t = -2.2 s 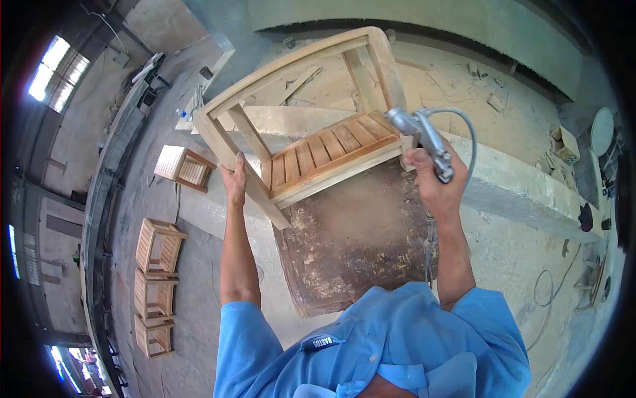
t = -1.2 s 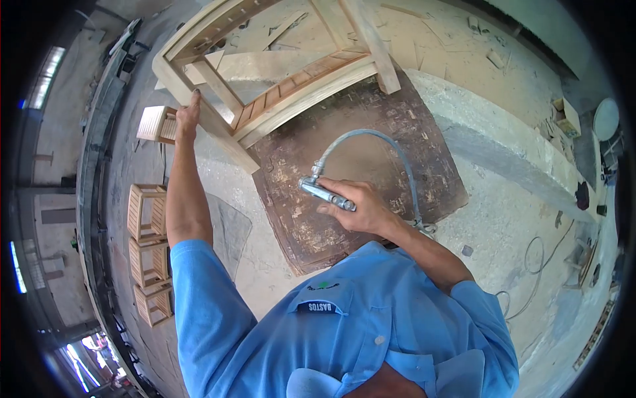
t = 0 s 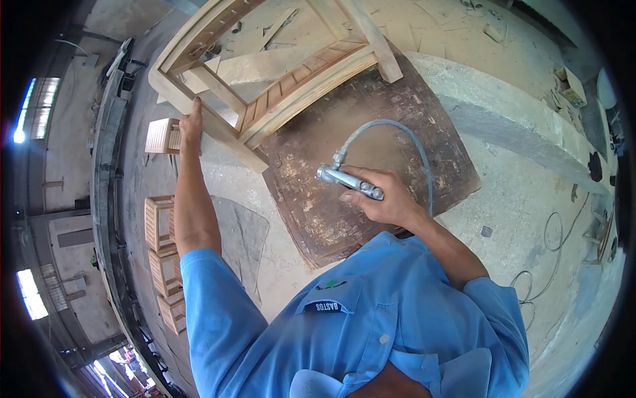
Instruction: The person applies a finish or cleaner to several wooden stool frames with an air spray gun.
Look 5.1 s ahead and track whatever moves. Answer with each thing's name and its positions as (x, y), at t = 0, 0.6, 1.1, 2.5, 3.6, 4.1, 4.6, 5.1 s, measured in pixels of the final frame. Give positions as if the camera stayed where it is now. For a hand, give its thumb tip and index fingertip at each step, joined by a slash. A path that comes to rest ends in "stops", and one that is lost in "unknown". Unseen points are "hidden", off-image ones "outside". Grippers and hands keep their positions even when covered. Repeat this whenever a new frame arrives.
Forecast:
slatted wooden stool: (276, 62) (277, 71) (288, 76) (361, 79) (443, 125) (443, 140) stops
metal air spray gun with hose: (346, 180) (333, 179) (326, 184) (499, 253) (579, 269) (558, 262) (578, 274) (541, 323)
left hand: (198, 98)/(193, 110) (205, 102)/(200, 110) (215, 114)/(208, 117) (299, 168)/(281, 162) (452, 222)/(431, 203) (435, 232)/(415, 219) (416, 308)/(413, 299) (420, 316)/(412, 313)
right hand: (347, 194)/(346, 167) (330, 192)/(330, 169) (322, 200)/(323, 177) (491, 265)/(500, 239) (572, 277)/(584, 259) (553, 269)/(562, 254) (568, 283)/(580, 269) (531, 330)/(546, 321)

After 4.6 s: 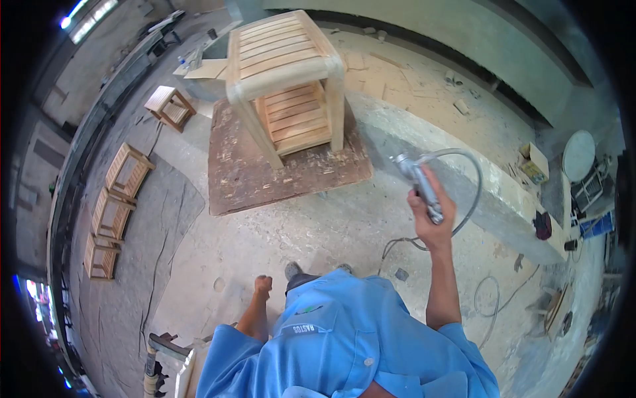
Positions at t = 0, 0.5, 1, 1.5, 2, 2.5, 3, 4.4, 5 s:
slatted wooden stool: (288, 88) (288, 88) (288, 88) (288, 88) (288, 88) (288, 88) (288, 88) (262, 42) (265, 42)
metal air spray gun with hose: (420, 183) (302, 181) (303, 219) (266, 173) (370, 143) (255, 161) (346, 208) (288, 100) (343, 83)
left hand: (269, 293)/(269, 282) (265, 294)/(261, 291) (260, 305)/(258, 303) (255, 290)/(255, 285) (253, 288)/(253, 287) (230, 282)/(231, 281) (220, 142)/(217, 132) outside/(209, 13) outside/(213, 5)
right hand: (404, 200)/(418, 170) (298, 206)/(302, 167) (300, 229)/(300, 205) (257, 191)/(267, 150) (349, 144)/(368, 135) (240, 174)/(260, 147) (336, 210)/(351, 195) (283, 110)/(294, 92) (336, 84)/(347, 81)

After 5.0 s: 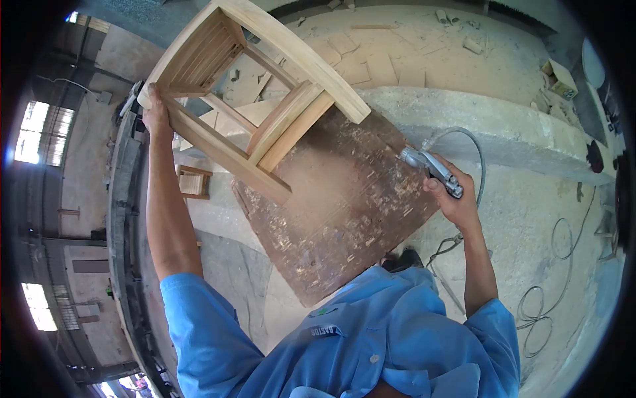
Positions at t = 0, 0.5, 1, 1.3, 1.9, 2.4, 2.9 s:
slatted wooden stool: (256, 101) (265, 86) (286, 82) (285, 78) (275, 95) (267, 70) (251, 82)
metal air spray gun with hose: (432, 169) (376, 37) (383, 62) (392, 77) (344, 119) outside hidden
left hand: (154, 83)/(158, 99) (165, 71)/(173, 87) (179, 61)/(178, 80) (193, 58)/(180, 72) (189, 54)/(175, 74) (183, 74)/(171, 86) (179, 94)/(170, 108)
right hand: (428, 180)/(430, 156) (373, 45)/(371, 31) (379, 66)/(379, 57) (388, 82)/(388, 74) (359, 125)/(356, 118) (450, 4)/outside unknown

